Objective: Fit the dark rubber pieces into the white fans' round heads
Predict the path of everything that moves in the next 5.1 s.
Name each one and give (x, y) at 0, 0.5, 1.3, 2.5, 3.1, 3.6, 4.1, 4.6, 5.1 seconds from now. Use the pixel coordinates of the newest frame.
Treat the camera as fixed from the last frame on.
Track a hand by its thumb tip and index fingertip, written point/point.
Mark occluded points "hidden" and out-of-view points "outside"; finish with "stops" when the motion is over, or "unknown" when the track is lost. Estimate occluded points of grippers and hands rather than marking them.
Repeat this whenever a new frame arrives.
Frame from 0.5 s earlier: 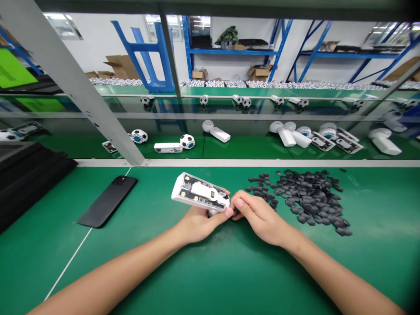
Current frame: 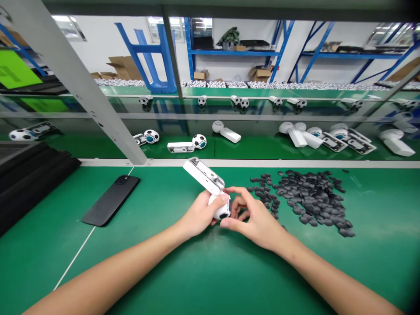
white round-headed handheld fan: (211, 187) (213, 188) (260, 165) (261, 119) stops
white round-headed handheld fan: (226, 132) (226, 132) (226, 132) (226, 132) (277, 126) (313, 130) (207, 206) (205, 210) (218, 228)
dark rubber piece: (224, 215) (227, 205) (245, 184) hidden hidden hidden hidden hidden hidden
left hand: (229, 196)/(227, 198) (241, 228)/(233, 208) (246, 195)/(237, 182) (296, 209)/(295, 203) (246, 213)/(251, 195) (271, 201)/(273, 174) (225, 204)/(221, 192) (209, 183)/(214, 187) (219, 191)/(220, 185)
right hand: (221, 224)/(224, 192) (225, 218)/(221, 193) (296, 161)/(271, 157) (292, 164)/(276, 156) (277, 137)/(282, 131) (313, 140)/(292, 149) (262, 198)/(252, 208) (240, 195)/(237, 192) (229, 209)/(233, 212)

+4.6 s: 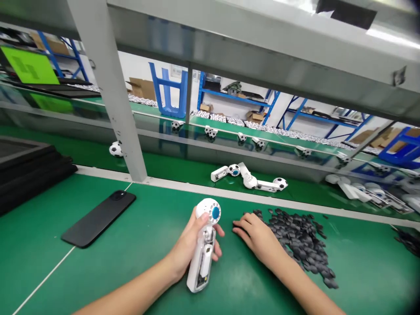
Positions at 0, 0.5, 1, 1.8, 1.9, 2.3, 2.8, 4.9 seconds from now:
white round-headed handheld fan: (205, 241) (216, 263) (223, 266) (221, 271) (229, 277) outside hidden (204, 226)
left hand: (212, 213)/(213, 217) (220, 222)/(218, 215) (237, 245)/(224, 227) (234, 250)/(224, 222) (244, 268)/(230, 224) outside/(251, 261) outside (224, 246)/(212, 214)
right hand: (235, 228)/(232, 224) (227, 243)/(229, 247) (230, 242)/(234, 249) (257, 218)/(248, 213) (264, 229)/(245, 216) (307, 305)/(241, 304) outside (233, 253)/(237, 251)

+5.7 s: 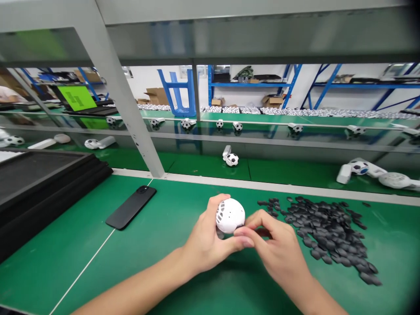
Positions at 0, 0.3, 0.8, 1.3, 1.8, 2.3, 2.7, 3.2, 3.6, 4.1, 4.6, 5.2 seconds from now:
white round-headed handheld fan: (229, 218) (233, 223) (209, 210) (205, 196) (215, 206) (222, 212) (223, 217) (224, 219) (216, 210) (211, 207) (219, 205) (222, 209)
dark rubber piece: hidden hidden hidden hidden hidden (242, 229) (236, 234) (235, 235) hidden hidden hidden hidden
dark rubber piece: hidden hidden hidden hidden hidden hidden hidden hidden hidden hidden (245, 222) (233, 235)
left hand: (251, 245)/(230, 200) (251, 250)/(236, 206) (217, 201)/(215, 194) (213, 204)/(207, 185) (229, 224)/(222, 196) (234, 235)/(230, 204) (243, 254)/(232, 208) (244, 250)/(232, 213) (228, 221)/(224, 207) (221, 212)/(218, 202) (233, 232)/(228, 209) (241, 253)/(236, 223)
right hand: (240, 228)/(246, 235) (237, 239)/(235, 206) (268, 198)/(264, 198) (260, 196)/(260, 201) (249, 212)/(246, 216) (242, 233)/(240, 241) (236, 237)/(239, 244) (234, 235)/(242, 246) (266, 204)/(261, 204) (262, 211)/(265, 213) (243, 222)/(250, 227) (229, 238)/(240, 243)

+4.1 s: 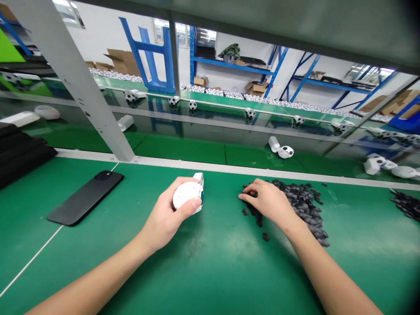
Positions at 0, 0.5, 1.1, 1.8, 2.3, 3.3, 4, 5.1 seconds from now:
white round-headed handheld fan: (190, 193) (201, 191) (206, 195) (200, 189) (198, 184) (222, 208) (202, 191) (260, 144)
dark rubber piece: hidden (227, 207) (214, 220) hidden hidden hidden hidden hidden
left hand: (201, 198)/(198, 187) (214, 218)/(210, 195) (221, 238)/(218, 208) (208, 214)/(207, 210) (211, 216)/(207, 191) (222, 237)/(217, 213) (209, 205)/(207, 200) (196, 177)/(200, 167)
right hand: (242, 195)/(245, 196) (225, 207)/(231, 211) (210, 224)/(221, 228) (246, 202)/(245, 207) (240, 202)/(239, 210) (210, 230)/(209, 225) (262, 177)/(246, 172) (258, 240)/(253, 236)

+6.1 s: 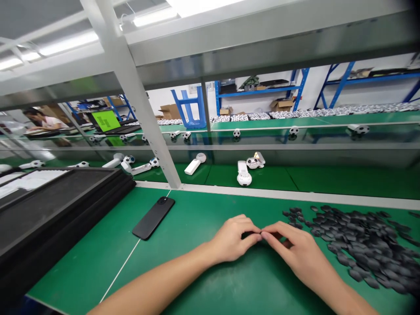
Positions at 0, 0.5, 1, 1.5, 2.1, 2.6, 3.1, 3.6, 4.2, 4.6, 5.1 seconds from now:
white round-headed handheld fan: (195, 164) (195, 164) (212, 154) (226, 152) (301, 227) (263, 207) (264, 203) (261, 201) (283, 181) (279, 183) (290, 191)
dark rubber piece: (261, 234) (260, 236) (259, 238) (258, 239) (269, 223) (267, 224) hidden hidden hidden hidden hidden
left hand: (263, 238)/(264, 239) (240, 202)/(242, 200) (220, 154)/(217, 147) (230, 156)/(225, 150) (267, 197)/(267, 199) (282, 238)/(269, 210) (272, 222)/(265, 206) (267, 213)/(258, 202) (269, 231)/(271, 202) (287, 244)/(274, 205) (291, 244)/(282, 213)
right hand: (265, 234)/(263, 240) (262, 232)/(262, 237) (264, 239)/(263, 248) (265, 241)/(265, 245) (273, 225)/(274, 232) (269, 226)/(280, 235) (287, 213)/(282, 218) (287, 209)/(286, 210) (275, 228)/(279, 236) (273, 232)/(283, 241) (290, 235)/(298, 243)

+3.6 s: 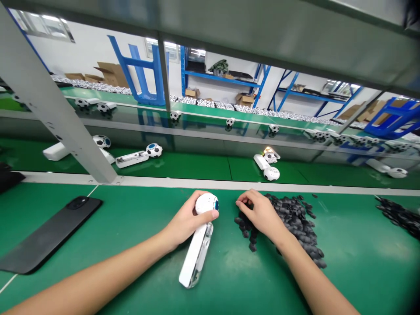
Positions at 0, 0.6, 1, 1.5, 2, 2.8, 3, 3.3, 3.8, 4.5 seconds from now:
white round-headed handheld fan: (199, 236) hidden hidden hidden hidden (217, 216) (212, 216) (212, 220) (198, 229) (198, 223)
dark rubber piece: hidden hidden hidden hidden (238, 220) (235, 220) (225, 223) (222, 230) (219, 231) hidden
left hand: (219, 212)/(213, 198) (219, 233)/(225, 201) (235, 244)/(227, 203) (239, 244)/(234, 211) (232, 239)/(231, 213) (216, 224)/(214, 196) (216, 227)/(213, 198) (220, 241)/(218, 204) (228, 245)/(219, 207) (214, 225)/(213, 206)
right hand: (239, 202)/(238, 203) (226, 231)/(228, 237) (223, 235)/(231, 242) (239, 235)/(245, 241) (244, 221)/(239, 221) (230, 224)/(231, 223) (229, 227)/(224, 229) (221, 232)/(225, 237) (219, 231)/(227, 242) (250, 203)/(244, 201)

